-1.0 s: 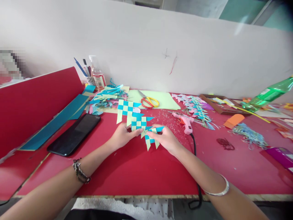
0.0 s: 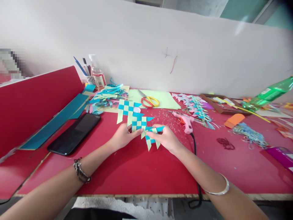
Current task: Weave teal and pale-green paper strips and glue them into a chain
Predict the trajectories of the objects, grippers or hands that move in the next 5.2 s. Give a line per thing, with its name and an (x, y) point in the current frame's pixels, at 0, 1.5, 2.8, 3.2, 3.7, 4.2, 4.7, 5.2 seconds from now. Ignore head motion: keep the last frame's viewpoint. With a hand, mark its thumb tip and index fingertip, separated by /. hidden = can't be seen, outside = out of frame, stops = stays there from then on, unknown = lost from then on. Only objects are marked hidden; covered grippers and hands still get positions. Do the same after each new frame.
teal and pale-green woven paper chain: (139, 122) (139, 124) (140, 122) (139, 122) (136, 123) (137, 122) (135, 123) (134, 115)
left hand: (143, 131)/(139, 134) (144, 131)/(137, 137) (145, 133)/(140, 137) (144, 132)/(141, 135) (144, 133)/(143, 130) (142, 131)/(140, 133) (142, 131)/(142, 130) (137, 132)/(139, 130)
right hand: (148, 133)/(148, 133) (147, 134)/(148, 135) (148, 134)/(145, 133) (147, 132)/(146, 133) (145, 132)/(145, 133) (145, 130)/(144, 131) (144, 134)/(142, 132) (143, 128)/(142, 126)

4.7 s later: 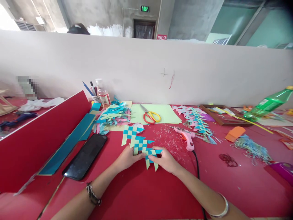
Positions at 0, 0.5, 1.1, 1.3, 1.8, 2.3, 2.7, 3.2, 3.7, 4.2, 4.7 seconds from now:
teal and pale-green woven paper chain: (141, 145) (140, 139) (120, 157) (122, 156) (118, 156) (119, 152) (122, 150) (123, 149) (121, 148) stops
pink hot glue gun: (188, 136) (188, 136) (188, 136) (188, 136) (188, 136) (188, 136) (188, 136) (188, 136) (191, 134) (171, 153) (166, 168)
left hand: (147, 154)/(148, 151) (144, 157)/(145, 153) (122, 191)/(123, 194) (121, 199)/(119, 204) (125, 174)/(128, 176) (131, 167)/(130, 165) (131, 165)/(137, 156) (132, 164)/(137, 160) (132, 158)/(135, 155) (131, 160)/(129, 163) (131, 164)/(130, 165)
right hand: (149, 156)/(147, 154) (148, 152)/(147, 148) (131, 161)/(135, 149) (132, 167)/(136, 149) (134, 169)/(132, 152) (135, 164)/(133, 149) (136, 159)/(137, 143) (183, 147)/(191, 143) (190, 142)/(194, 138) (164, 164)/(175, 160) (162, 172)/(167, 173)

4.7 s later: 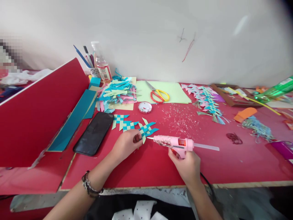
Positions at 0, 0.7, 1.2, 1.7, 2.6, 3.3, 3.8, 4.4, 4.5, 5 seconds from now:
right hand: (172, 148)/(176, 148) (173, 149)/(176, 148) (173, 149)/(176, 147) (175, 149)/(177, 149) (177, 149)/(179, 150) (170, 148)/(176, 145) (172, 148)/(175, 146) (173, 149)/(175, 147) (174, 149)/(175, 149) (174, 149)/(178, 155)

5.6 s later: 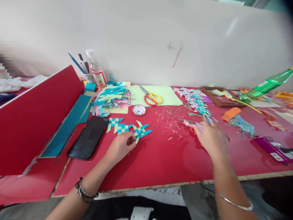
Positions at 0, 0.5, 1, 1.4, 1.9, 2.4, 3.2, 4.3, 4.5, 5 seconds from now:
single teal and pale-green woven paper piece: (141, 131) (141, 131) (141, 131) (141, 129) (158, 137) (159, 145) (153, 145) stops
left hand: (136, 141)/(134, 144) (136, 141)/(135, 142) (136, 141)/(135, 142) (135, 141)/(135, 142) (136, 144)/(136, 144) (139, 144)/(139, 143) (141, 145)/(141, 142) (140, 148)/(145, 142) (140, 149)/(145, 142) (141, 150)/(146, 143)
right hand: (192, 126)/(195, 126) (145, 126)/(142, 120) (145, 127)/(136, 121) (146, 130)/(144, 126) (164, 139)/(160, 137) (165, 150)/(159, 148) (159, 151)/(152, 148) (160, 153)/(153, 148) stops

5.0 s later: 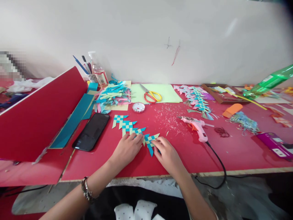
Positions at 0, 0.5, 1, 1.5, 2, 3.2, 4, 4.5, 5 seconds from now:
teal and pale-green woven paper chain: (127, 126) (127, 126) (127, 128) (128, 129) (132, 132) (129, 129) (131, 117) (125, 118) (121, 131)
single teal and pale-green woven paper piece: (150, 141) (149, 142) (149, 142) (152, 143) (151, 144) (154, 147) (150, 136) (150, 134) (159, 135)
left hand: (139, 144)/(144, 138) (139, 149)/(144, 141) (137, 148)/(145, 141) (133, 142)/(136, 133) (107, 119)/(106, 125) (118, 119)/(116, 119) (116, 98)/(112, 98) (109, 105)/(105, 106) (116, 125)/(113, 116)
right hand: (157, 148)/(150, 143) (156, 143)/(148, 135) (155, 142)/(147, 137) (163, 139)/(157, 131) (152, 153)/(157, 133) (158, 150)/(160, 133) (156, 146)/(165, 128) (155, 138)/(153, 136) (167, 140)/(163, 135)

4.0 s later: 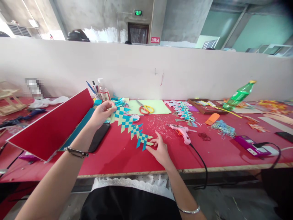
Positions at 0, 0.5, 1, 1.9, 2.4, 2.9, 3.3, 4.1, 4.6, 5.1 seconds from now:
teal and pale-green woven paper chain: (127, 122) (123, 123) (120, 134) stops
single teal and pale-green woven paper piece: (143, 139) (143, 138) (149, 136) (139, 143) (155, 135) (145, 139) (145, 137) (143, 141) stops
left hand: (117, 108)/(115, 108) (112, 114)/(109, 115) (116, 130)/(114, 124) (145, 148)/(152, 156) (148, 157)/(152, 156) (130, 146)/(134, 139) (130, 145)/(134, 140) (131, 145)/(136, 141) stops
right hand: (148, 146)/(155, 133) (147, 141)/(146, 140) (155, 140)/(153, 137) (153, 146)/(153, 140) (157, 138)/(159, 137) (148, 139)/(148, 137) (149, 137)/(150, 135) (146, 140)/(146, 139) (146, 139)/(145, 137) (144, 145)/(138, 141)

